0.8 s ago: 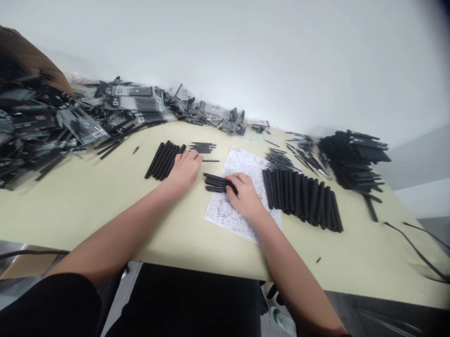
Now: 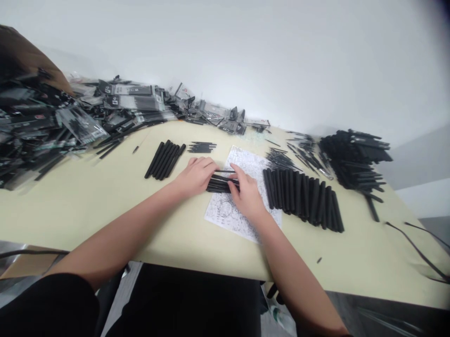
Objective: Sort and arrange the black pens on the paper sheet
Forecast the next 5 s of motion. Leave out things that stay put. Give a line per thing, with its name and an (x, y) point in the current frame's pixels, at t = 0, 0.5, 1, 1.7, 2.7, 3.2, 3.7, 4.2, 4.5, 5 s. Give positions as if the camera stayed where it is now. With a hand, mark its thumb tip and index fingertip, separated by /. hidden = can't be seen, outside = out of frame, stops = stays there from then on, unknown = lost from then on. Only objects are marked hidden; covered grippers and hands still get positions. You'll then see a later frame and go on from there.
thin black pen refill: (224, 171) (228, 178) (230, 181) (232, 186) stops
left hand: (211, 172)/(218, 172) (220, 180)/(222, 171) (217, 174)/(219, 173) (216, 174)/(219, 172) (220, 178)/(218, 172) (221, 179)/(219, 169) (219, 178)/(222, 174) (219, 176)/(219, 174) (220, 179)/(221, 173) (221, 180)/(221, 172)
right hand: (232, 182)/(227, 167) (233, 179)/(228, 172) (236, 180)/(229, 176) (237, 184)/(231, 183) stops

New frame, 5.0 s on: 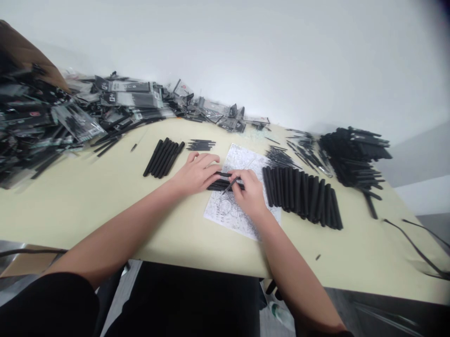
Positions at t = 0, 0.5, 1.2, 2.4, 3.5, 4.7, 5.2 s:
black pen: (221, 173) (221, 174) (221, 175) (220, 174) (204, 166) (201, 160) (203, 162)
thin black pen refill: (231, 184) (231, 185) (230, 185) (232, 184) (241, 177) (301, 169) (317, 173)
black pen cap piece: hidden hidden hidden hidden (250, 177) (308, 173) (323, 177)
pale used pen refill: hidden hidden hidden hidden (226, 169) (323, 163) (334, 171)
left hand: (220, 178)/(220, 170) (219, 175)/(219, 173) (219, 174)/(219, 174) (215, 172)/(217, 174) (217, 167)/(205, 170) (215, 165)/(204, 160) (216, 168)/(207, 161)
right hand: (236, 182)/(230, 182) (236, 182)/(230, 182) (235, 182)/(229, 182) (238, 182)/(231, 183) (235, 173)/(246, 174) (293, 164)/(301, 165) (308, 172)/(317, 172)

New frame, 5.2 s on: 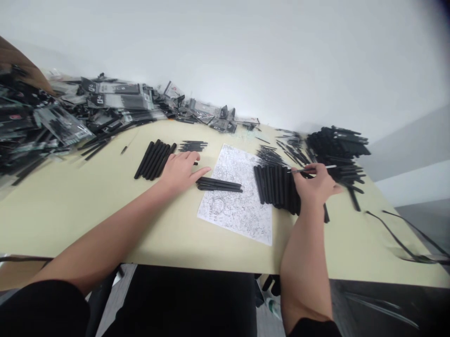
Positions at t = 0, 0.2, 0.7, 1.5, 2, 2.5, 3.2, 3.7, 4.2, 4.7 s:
black pen: (195, 163) (195, 164) (195, 164) (195, 164) (196, 164) (201, 164) (207, 175) (205, 181) stops
thin black pen refill: (304, 170) (304, 170) (305, 171) (305, 171) (306, 172) (272, 169) (237, 171) (234, 171) (230, 175) (227, 176)
black pen cap piece: (309, 174) (309, 174) (311, 175) (309, 175) (310, 174) (272, 173) (232, 176) (230, 175) (232, 181) (228, 183)
left hand: (208, 168)/(199, 162) (208, 169)/(199, 162) (208, 169)/(199, 162) (208, 169)/(200, 163) (208, 169)/(200, 163) (202, 170)/(204, 165) (209, 178)/(211, 178) (216, 186)/(212, 178) (217, 191)/(212, 181) (219, 191)/(211, 182)
right hand: (296, 170)/(304, 170) (296, 170)/(305, 171) (297, 170)/(307, 172) (298, 170)/(304, 170) (298, 169)/(307, 171) (264, 168)/(271, 157) (233, 180)/(239, 148) (231, 179)/(241, 147) (223, 177)/(226, 165) (219, 177)/(221, 163)

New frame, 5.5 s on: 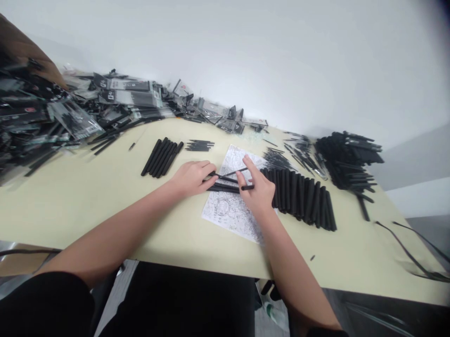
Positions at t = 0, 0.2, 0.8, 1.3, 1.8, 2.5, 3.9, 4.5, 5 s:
black pen: (210, 174) (210, 174) (210, 172) (211, 171) (212, 173) (216, 173) (217, 172) (223, 174) (226, 168)
thin black pen refill: (235, 171) (234, 171) (232, 170) (226, 170) (224, 173) hidden hidden hidden hidden
black pen cap piece: (247, 187) (250, 187) (251, 187) (251, 188) (247, 189) (237, 192) (239, 175) (234, 178) (241, 170)
right hand: (240, 173)/(242, 158) (241, 171)/(243, 158) (242, 172)/(240, 164) (242, 175)/(236, 172) (238, 177)/(232, 174) (226, 182)/(225, 167) (236, 178)/(235, 167) (233, 180)/(226, 173) (241, 172)/(239, 167)

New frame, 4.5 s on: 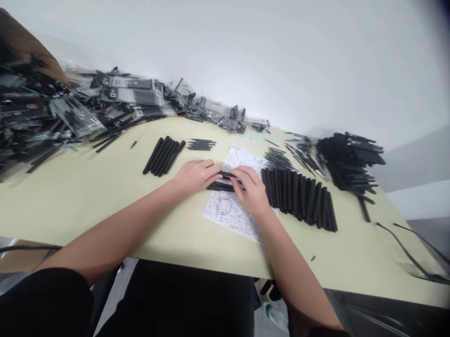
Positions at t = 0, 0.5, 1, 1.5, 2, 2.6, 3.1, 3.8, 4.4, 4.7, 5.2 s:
black pen cap piece: (236, 177) (242, 169) (243, 167) (243, 168) hidden hidden hidden hidden hidden hidden hidden
right hand: (235, 180)/(228, 172) (243, 172)/(240, 166) (246, 170)/(242, 166) (245, 172)/(242, 169) (246, 171)/(242, 173) (244, 171)/(241, 175) (244, 171)/(242, 174) (245, 170)/(240, 176) (240, 172)/(238, 179) (234, 174)/(235, 176) (239, 172)/(237, 176)

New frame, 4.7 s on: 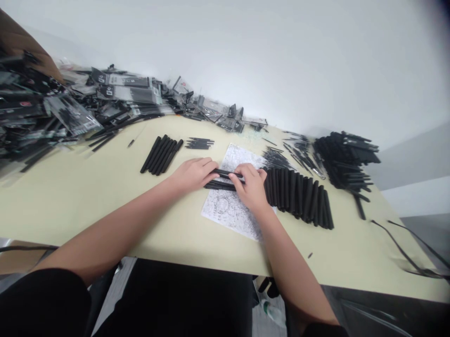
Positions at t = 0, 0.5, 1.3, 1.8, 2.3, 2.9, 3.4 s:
black pen: (227, 172) (227, 171) (230, 178) (233, 172) (247, 165) (260, 166) (264, 184)
black pen cap piece: hidden hidden hidden (223, 161) (242, 155) (258, 155) (262, 171)
left hand: (217, 174)/(215, 171) (215, 171)/(214, 169) (219, 177)/(217, 173) (211, 167)/(213, 154) (183, 158)/(186, 153) (181, 158)/(186, 153) (183, 159)/(188, 155)
right hand: (231, 173)/(233, 175) (237, 171)/(235, 174) (224, 179)/(226, 177) (234, 175)/(234, 174) (249, 172)/(243, 162) (258, 173)/(251, 164) (267, 175)/(266, 166)

